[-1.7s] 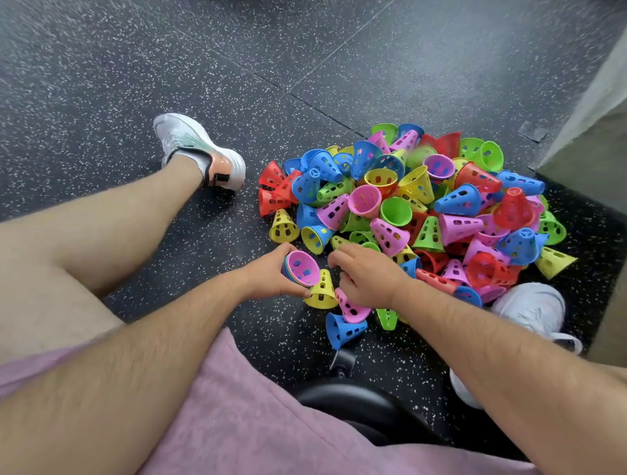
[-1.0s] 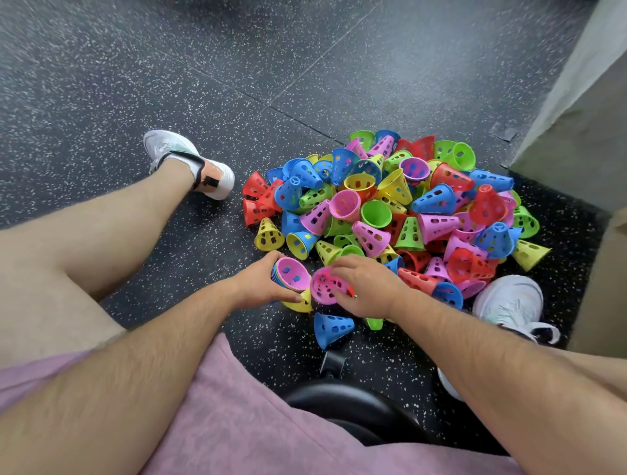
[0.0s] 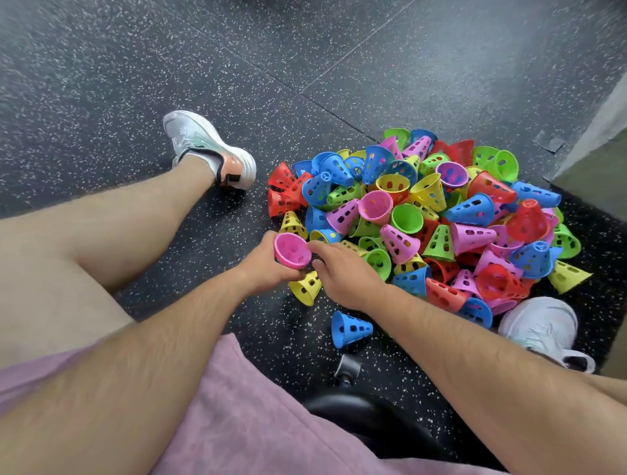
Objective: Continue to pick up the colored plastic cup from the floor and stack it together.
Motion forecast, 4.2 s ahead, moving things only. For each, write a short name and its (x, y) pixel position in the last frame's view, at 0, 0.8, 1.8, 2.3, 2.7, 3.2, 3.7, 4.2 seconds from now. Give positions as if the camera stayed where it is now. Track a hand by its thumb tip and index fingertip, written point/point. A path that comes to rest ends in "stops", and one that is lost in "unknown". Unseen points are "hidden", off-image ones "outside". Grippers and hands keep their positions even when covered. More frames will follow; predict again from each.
stack of nested colored cups: (291, 255) (277, 262) (301, 267) (313, 283) (314, 289) (306, 261) (325, 256) (342, 265)
pink perforated cup: (292, 251) (278, 259) (302, 265) hidden hidden hidden hidden hidden
yellow perforated cup: (306, 288) (308, 276) (320, 254) (316, 282) (317, 288) (308, 261) hidden hidden
blue perforated cup: (350, 329) (350, 329) (350, 329) (350, 329) (345, 330) (352, 242) (326, 253) (342, 264)
left hand: (304, 279)/(288, 243) (288, 286)/(271, 253) (314, 294)/(303, 258) (317, 312)/(311, 274) (316, 318)/(311, 280) (313, 288)/(302, 253) (332, 282)/(324, 255) (350, 292)/(340, 259)
right hand: (316, 261)/(306, 247) (311, 299)/(306, 259) (338, 254)/(340, 254) (356, 295)/(343, 291) (348, 323)/(340, 320) (366, 244)/(365, 244) (340, 262)/(341, 267) (367, 266)/(379, 268)

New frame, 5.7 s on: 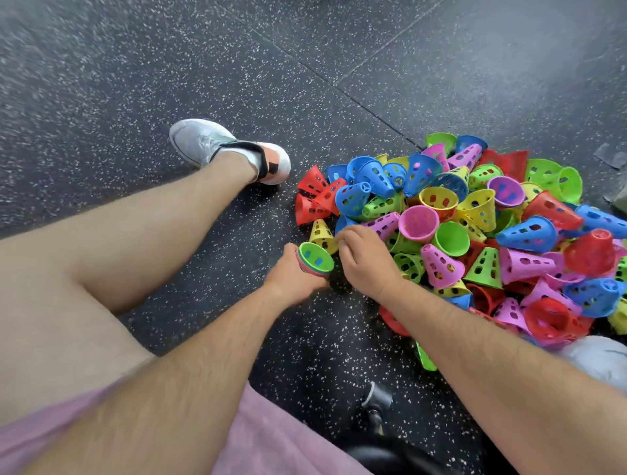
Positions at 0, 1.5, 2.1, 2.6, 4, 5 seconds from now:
stack of nested colored cups: (313, 260) (330, 246) (328, 237) (324, 237) (338, 252) (331, 261)
yellow perforated cup: (322, 236) (336, 241) (331, 234) (327, 234) (339, 247) hidden
blue perforated cup: (352, 199) (352, 199) (352, 199) (352, 197) (361, 220) (333, 258)
left hand: (325, 283)/(301, 257) (338, 270)/(326, 242) (343, 260)/(323, 233) (340, 260)/(317, 234) (354, 280)/(331, 247) (340, 290)/(322, 259)
right hand: (344, 243)/(337, 248) (333, 254)/(342, 228) (356, 209)/(361, 177) (357, 206)/(371, 203) (373, 210)/(374, 212) (362, 268)/(364, 251)

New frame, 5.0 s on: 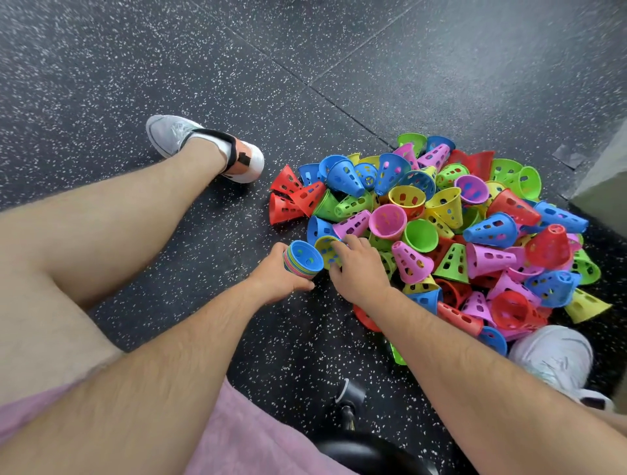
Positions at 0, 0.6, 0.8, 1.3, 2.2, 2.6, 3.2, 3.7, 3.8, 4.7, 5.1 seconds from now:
stack of nested colored cups: (303, 260) (306, 261) (307, 262) (304, 261) (300, 260) (298, 257) (279, 236) (276, 235) (277, 235) (283, 248) (262, 244)
nested blue and yellow cups: (328, 251) (352, 230) (340, 233) (308, 257) (304, 255) (301, 252) hidden hidden hidden hidden hidden
blue perforated cup: (318, 229) (318, 229) (318, 229) (331, 261) (337, 231) (315, 229) (283, 231) (281, 231) (282, 231) (284, 242) hidden
red perforated cup: (309, 198) (309, 198) (309, 198) (309, 198) (309, 198) (309, 198) (309, 198) (310, 195) (303, 196) (296, 221) (267, 238)
left hand: (312, 288)/(294, 257) (317, 290)/(298, 257) (318, 290)/(299, 257) (312, 291)/(294, 259) (309, 289)/(289, 259) (308, 286)/(286, 255) (293, 259)/(268, 240) (291, 258)/(265, 238) (292, 258)/(266, 237) (298, 272)/(274, 248) (275, 263)/(250, 249)
right hand: (334, 266)/(336, 249) (350, 238)/(367, 243) (343, 239)/(358, 243) (340, 263)/(336, 256) (342, 248)/(354, 246) (337, 229)/(341, 234) (317, 236)/(306, 220) (307, 230)/(303, 203) (308, 226)/(305, 197) (286, 218)/(301, 208) (283, 225)/(274, 214)

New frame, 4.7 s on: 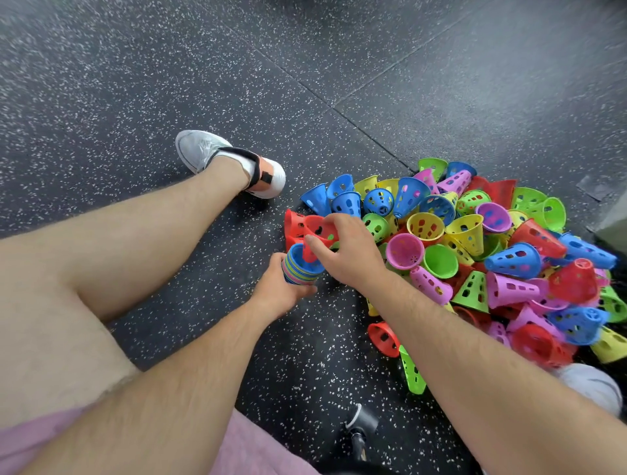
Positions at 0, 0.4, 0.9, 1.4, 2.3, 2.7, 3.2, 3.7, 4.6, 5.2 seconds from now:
stack of nested colored cups: (302, 265) (281, 260) (277, 260) (279, 260) (281, 251) (273, 246) (281, 249) (296, 248) (285, 244) (284, 248)
red perforated cup: (316, 240) (285, 254) (281, 254) (283, 254) hidden hidden hidden hidden hidden hidden
red perforated cup: (302, 230) (302, 230) (299, 242) (317, 226) (285, 244) (277, 239) (286, 242) hidden hidden hidden
red perforated cup: (295, 225) (295, 225) (295, 225) (295, 225) (295, 225) (280, 217) (301, 205) (299, 230) (283, 234) (284, 237)
blue perforated cup: (316, 200) (316, 200) (316, 200) (316, 200) (316, 200) (316, 200) (316, 200) (316, 200) (316, 200) (312, 228)
left hand: (315, 291)/(293, 265) (293, 280)/(269, 264) (291, 284)/(266, 265) (295, 283)/(269, 264) (295, 271)/(269, 255) (290, 262)/(262, 252) (297, 266)/(268, 252) (311, 264)/(286, 245) (297, 266)/(274, 247) (298, 267)/(274, 249)
right hand: (308, 237)/(323, 228) (304, 242)/(295, 231) (317, 251)/(305, 240) (315, 246)/(327, 224) (317, 247)/(294, 232) (298, 224)/(283, 216) (332, 212)/(329, 206) (319, 234)/(320, 233) (317, 227)/(303, 222) (336, 240)/(330, 232)

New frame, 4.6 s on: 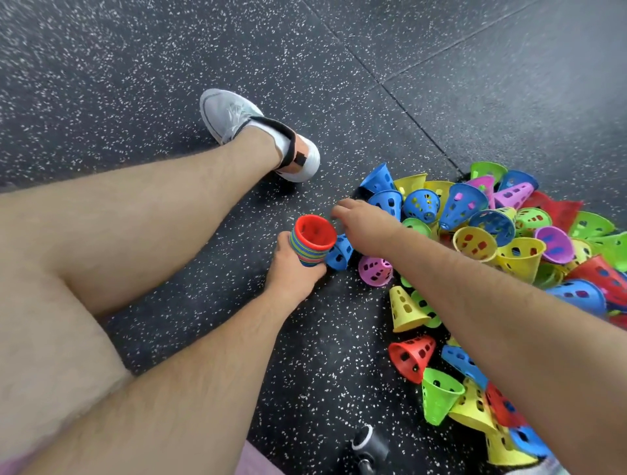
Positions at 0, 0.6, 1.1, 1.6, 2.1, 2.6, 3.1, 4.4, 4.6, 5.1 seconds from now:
stack of nested colored cups: (312, 241) (309, 244) (337, 228) (348, 223) (346, 221) (357, 235) (395, 287) (381, 325) (385, 327) (398, 345)
red perforated cup: (315, 233) (314, 237) (343, 221) hidden hidden hidden hidden hidden hidden hidden
blue perforated cup: (339, 253) (345, 228) (380, 197) (354, 217) (353, 212) (363, 227) hidden hidden hidden hidden
blue perforated cup: (378, 180) (378, 180) (378, 180) (378, 180) (375, 182) (408, 186) (400, 278) (382, 309) (386, 310) hidden
red perforated cup: (411, 357) (411, 357) (411, 357) (411, 357) (411, 357) (411, 357) (411, 357) (437, 321) (432, 311) (399, 328)
left hand: (322, 267)/(298, 242) (323, 269)/(298, 244) (347, 254)/(326, 226) (359, 248)/(335, 222) (355, 245)/(333, 219) (366, 264)/(344, 233) (402, 326)/(382, 283) (381, 363)/(367, 322) (382, 365)/(370, 325) (393, 387)/(384, 341)
right hand: (349, 225)/(333, 217) (369, 245)/(364, 234) (387, 208)/(391, 214) (378, 208)/(380, 199) (395, 179)/(384, 170) (435, 199)/(429, 192) (436, 317)/(433, 290) (465, 353)/(458, 353) (465, 345)/(450, 336) (450, 376)/(444, 351)

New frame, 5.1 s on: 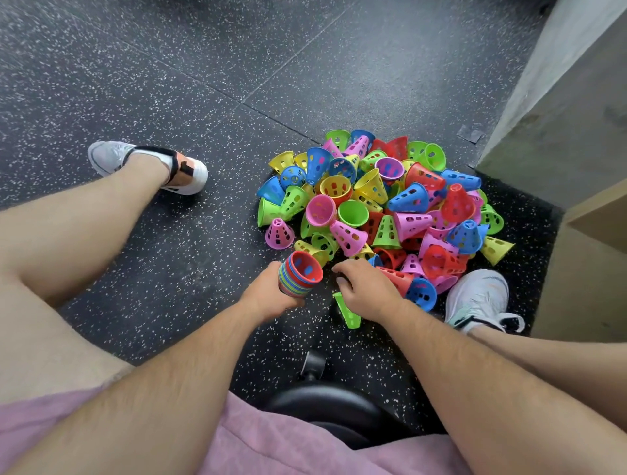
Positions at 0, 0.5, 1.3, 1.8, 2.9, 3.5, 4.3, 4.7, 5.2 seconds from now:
stack of nested colored cups: (299, 274) (298, 280) (293, 270) (288, 269) (270, 258) (269, 246) (256, 248) (255, 250) (265, 251)
green perforated cup: (347, 310) (345, 309) (300, 253) (293, 261) (274, 249) hidden hidden hidden hidden
yellow perforated cup: (311, 252) (311, 252) (307, 252) (305, 252) (295, 228) (275, 240) (266, 241) (264, 243) (273, 245)
pink perforated cup: (279, 234) (279, 234) (279, 234) (279, 234) (279, 234) (279, 234) (283, 234) (284, 261) (287, 205)
left hand: (303, 305)/(289, 278) (298, 311)/(288, 285) (305, 300)/(288, 277) (297, 297)/(276, 275) (286, 282)/(262, 267) (282, 269)/(259, 254) (271, 268)/(248, 257) (269, 271)/(245, 259) (278, 274)/(255, 261)
right hand: (339, 278)/(334, 266) (342, 289)/(338, 287) (314, 256)/(312, 251) (318, 259)/(312, 248) (305, 220)/(301, 214) (290, 226)/(286, 226) (279, 237)/(288, 234) (279, 243)/(284, 240) (292, 207)/(295, 210)

